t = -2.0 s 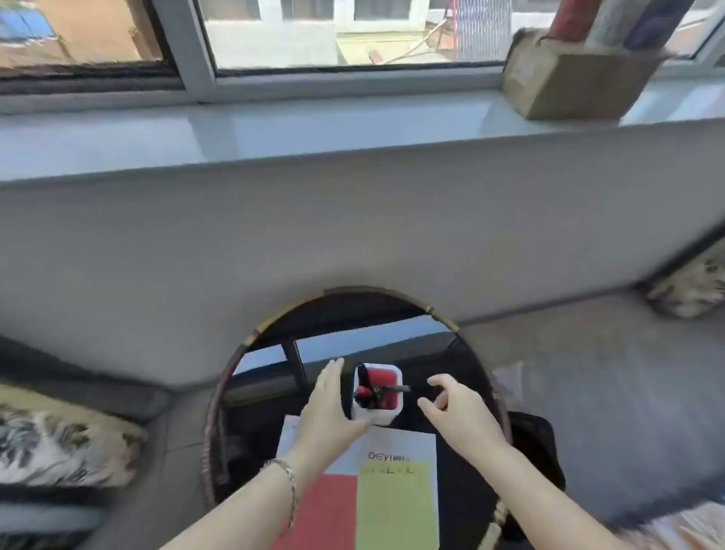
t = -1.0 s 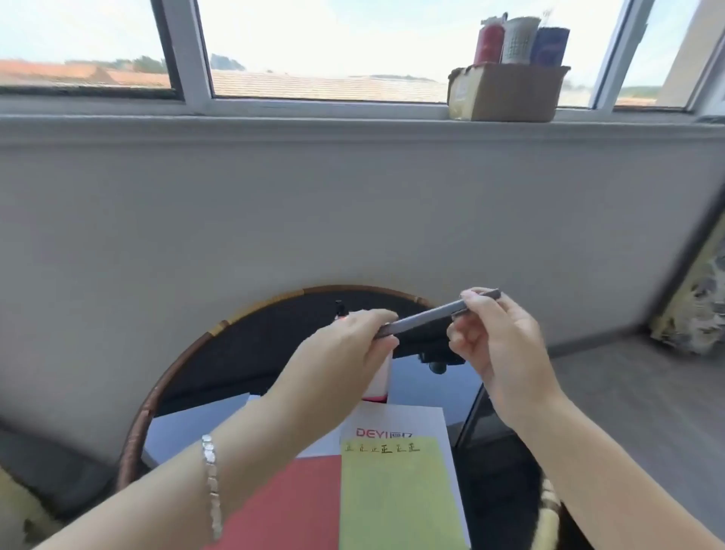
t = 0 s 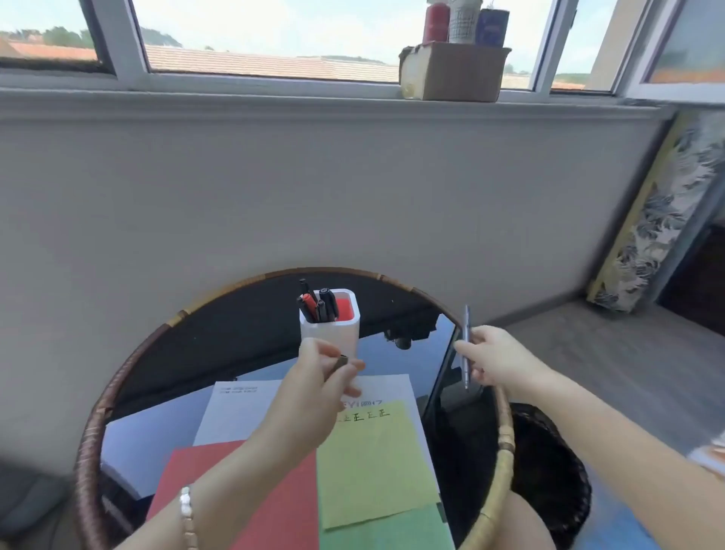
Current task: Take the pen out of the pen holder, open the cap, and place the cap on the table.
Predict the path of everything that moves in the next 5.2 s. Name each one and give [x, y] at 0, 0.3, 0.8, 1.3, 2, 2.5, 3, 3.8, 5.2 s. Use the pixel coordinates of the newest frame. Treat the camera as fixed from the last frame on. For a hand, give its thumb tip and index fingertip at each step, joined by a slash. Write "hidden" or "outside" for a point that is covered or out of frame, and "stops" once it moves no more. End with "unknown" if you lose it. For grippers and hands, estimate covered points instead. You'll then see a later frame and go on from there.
gray pen: [466, 346] [485, 377] [482, 370] [475, 371] [462, 373] stops
thick black and silver marker: [328, 304] [328, 304] [328, 304] [331, 287] [335, 255] [367, 314] [405, 340] [454, 373] hidden
thick black marker cap: hidden hidden hidden hidden [321, 233] [325, 323] [341, 349] [358, 378] [402, 371]
left hand: [349, 356]/[345, 353] [445, 365]/[446, 369] [467, 366]/[457, 355] [282, 349]/[294, 348] [314, 312]/[307, 270] [370, 327]/[363, 319] [383, 363]/[375, 384] [372, 384]/[368, 382] [305, 322]/[296, 275]
right hand: [453, 339]/[455, 343] [480, 369]/[479, 374] [472, 365]/[476, 357] [317, 285]/[318, 274] [341, 238]/[330, 220] [384, 321]/[370, 334] [389, 342]/[380, 346] [436, 351]/[439, 322] [314, 266]/[317, 264]

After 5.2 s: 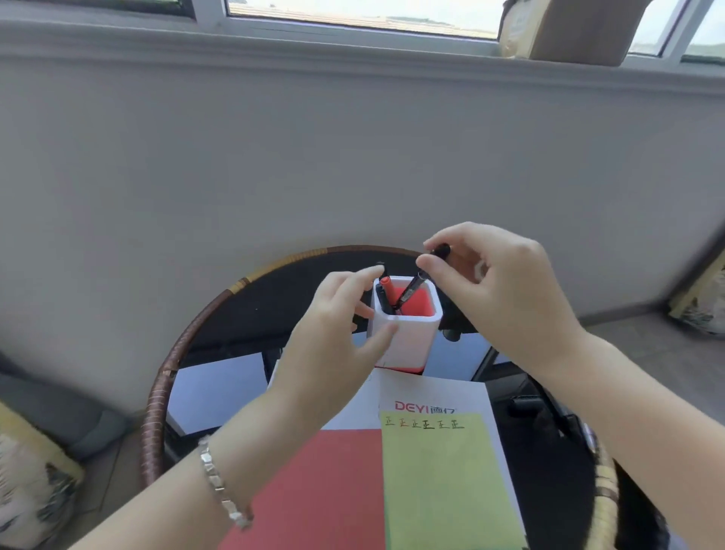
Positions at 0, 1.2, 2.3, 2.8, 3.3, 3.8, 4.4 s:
slim black marker: [419, 279] [528, 343] [516, 401] [529, 407] [529, 413] [529, 420] [529, 420]
black marker cap: [437, 255] hidden [488, 389] [505, 388] [502, 390] stops
red marker: [389, 290] [389, 290] [389, 290] [389, 290] [394, 294] [463, 260] [480, 328]
red marker cap: [387, 286] [387, 286] [387, 286] [387, 286] [391, 291] [455, 249] [435, 356]
left hand: [395, 318]/[389, 261] [471, 363]/[464, 377] [485, 378]/[477, 383] [488, 372]/[484, 359] [332, 357]/[346, 347] [394, 320]/[400, 269] [431, 356]/[445, 358]
right hand: [419, 255]/[420, 251] [489, 346]/[470, 349] [498, 373]/[493, 365] [508, 352]/[502, 343] [392, 288]/[382, 282] [463, 260]/[443, 231] [476, 337]/[469, 337]

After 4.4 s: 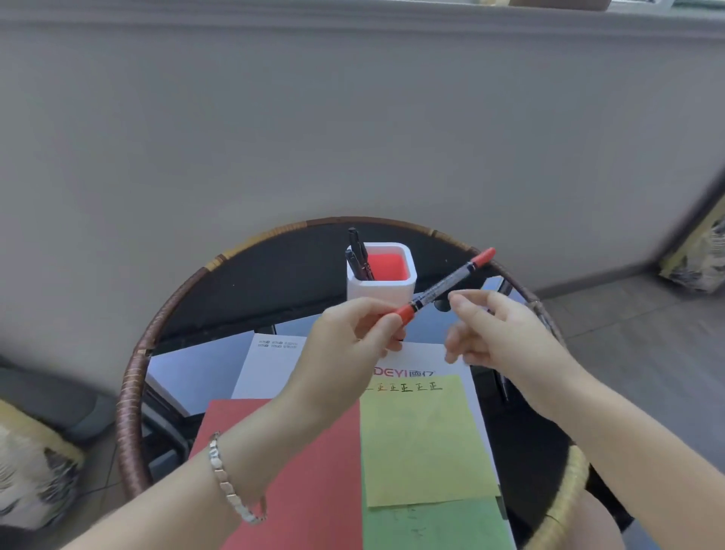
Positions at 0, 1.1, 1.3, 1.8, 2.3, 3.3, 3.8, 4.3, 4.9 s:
red marker: [446, 285] [471, 309] [461, 331] [477, 341] [482, 362] stops
red marker cap: [402, 316] [363, 349] [360, 354] [461, 336] [457, 351] stops
slim black marker: [355, 265] [355, 265] [355, 265] [355, 265] [355, 265] [385, 266] [436, 305] [443, 307] [434, 338]
black marker cap: hidden hidden hidden hidden hidden [360, 276] [391, 332] [371, 334] [347, 336]
left hand: [400, 317]/[413, 318] [365, 347]/[382, 336] [366, 346]/[373, 332] [456, 326]/[443, 333] [385, 326]/[386, 327] [403, 265]/[402, 259] [412, 324]/[417, 337] [415, 331]/[401, 351] [352, 335]/[355, 331]
right hand: [445, 296]/[438, 296] [463, 291]/[458, 287] [448, 312]/[457, 296] [468, 324]/[464, 320] [418, 283]/[413, 277] [418, 285]/[407, 270] [433, 294]/[433, 310] [436, 307]/[426, 306] [421, 318]/[420, 307]

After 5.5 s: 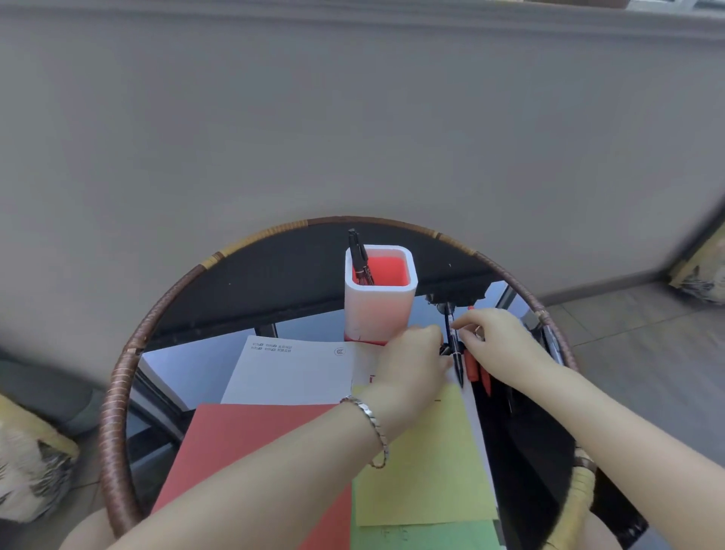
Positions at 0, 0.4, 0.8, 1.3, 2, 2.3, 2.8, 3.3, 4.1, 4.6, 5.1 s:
slim black marker: [454, 346] [449, 361] stops
black marker cap: [446, 349] [436, 366] stops
slim black marker: [360, 259] [360, 259] [365, 241] [375, 260] [423, 332] [423, 325] [419, 354] [432, 346] [426, 343] stops
black marker cap: hidden [354, 244] [367, 238] [387, 252] [351, 305] [340, 320] [325, 342] [413, 353] [402, 360] stops
black fineliner pen: hidden hidden [355, 254] [355, 254] [355, 254] [355, 254] [355, 254] [355, 254] [355, 250] [377, 297] [430, 365]
black fineliner cap: hidden hidden hidden hidden [353, 246] [353, 246] [353, 246] [353, 246] [351, 233] [380, 295] [368, 375]
left hand: [446, 348]/[433, 339] [355, 329]/[359, 336] [290, 316]/[303, 319] [390, 273]/[401, 255] [389, 346]/[386, 360] [396, 348]/[390, 360] [327, 346]/[335, 332] [413, 345]/[400, 342] [289, 314]/[297, 300] [395, 311]/[402, 295] [391, 370]/[402, 368]
right hand: [465, 324]/[448, 320] [379, 256]/[378, 255] [360, 240]/[376, 256] [375, 275]/[367, 248] [407, 336]/[404, 328] [408, 329]/[401, 325] [418, 316]/[422, 311] [434, 324]/[432, 316] [345, 232]/[351, 235] [381, 310]/[380, 281] [391, 351]/[398, 370]

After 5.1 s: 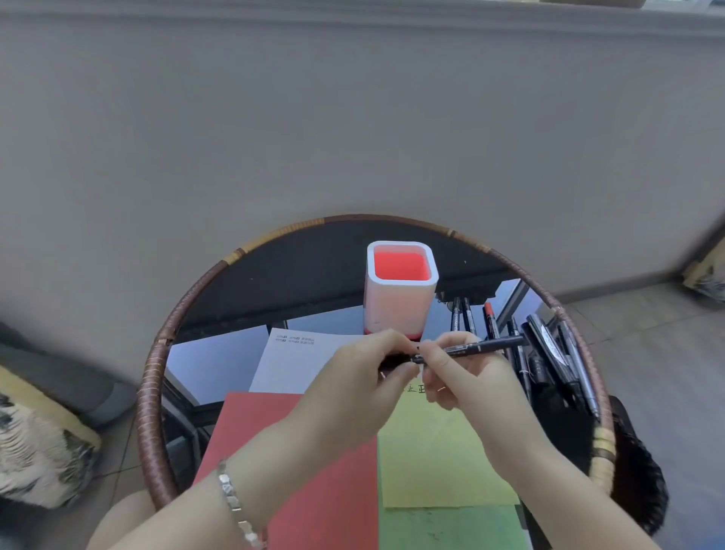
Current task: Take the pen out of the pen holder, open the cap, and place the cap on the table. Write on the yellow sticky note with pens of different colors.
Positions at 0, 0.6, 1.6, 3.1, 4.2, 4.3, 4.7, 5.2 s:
black fineliner pen: [459, 352] [458, 372] [569, 418] [530, 381] [533, 382] [533, 381] [531, 382] [540, 383]
black fineliner cap: [397, 363] [382, 399] [316, 357] stops
left hand: [417, 359]/[428, 357] [428, 385]/[437, 406] [457, 445]/[453, 388] [469, 468]/[467, 415] stops
right hand: [418, 341]/[425, 358] [416, 357]/[438, 381] [535, 388]/[518, 386] [484, 362]/[492, 395] [488, 367]/[497, 398] [489, 367]/[497, 398] [486, 365]/[494, 395] [496, 370]/[504, 399]

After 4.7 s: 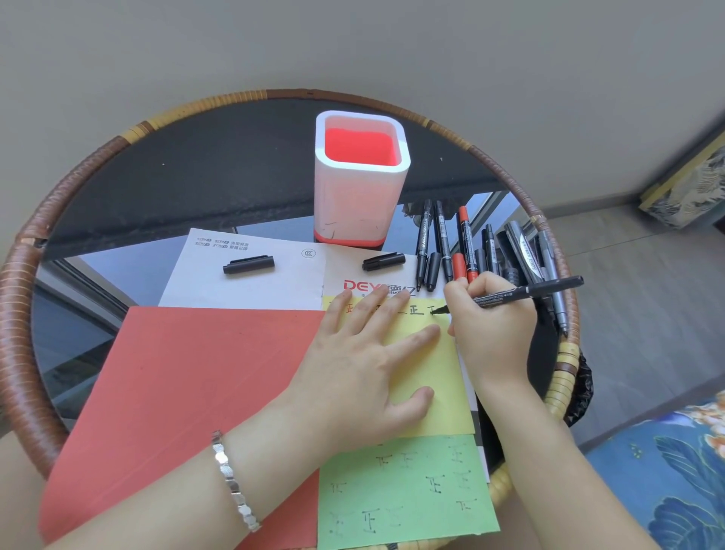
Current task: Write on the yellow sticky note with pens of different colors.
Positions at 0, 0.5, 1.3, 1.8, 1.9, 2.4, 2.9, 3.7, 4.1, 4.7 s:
slim black marker: [424, 243] [424, 243] [424, 243] [424, 243] [424, 243] [436, 220] [496, 327] [417, 292] [408, 297] [409, 295]
black fineliner pen: [507, 295] [516, 297] [396, 295] [238, 252] [241, 249] [226, 259] stops
left hand: [429, 388]/[431, 330] [430, 389]/[434, 330] [392, 308]/[399, 277] [208, 265]/[216, 261] [210, 268]/[215, 267] [273, 305]/[284, 279] [345, 383]/[346, 347] [346, 390]/[354, 352] stops
right hand: [458, 277]/[463, 309] [467, 283]/[473, 314] [400, 306]/[391, 262] [453, 259]/[438, 245] [446, 227]/[438, 216] [436, 217]/[435, 216] [443, 265]/[418, 279] [373, 278]/[379, 312] [362, 279]/[366, 314] [364, 282]/[371, 312]

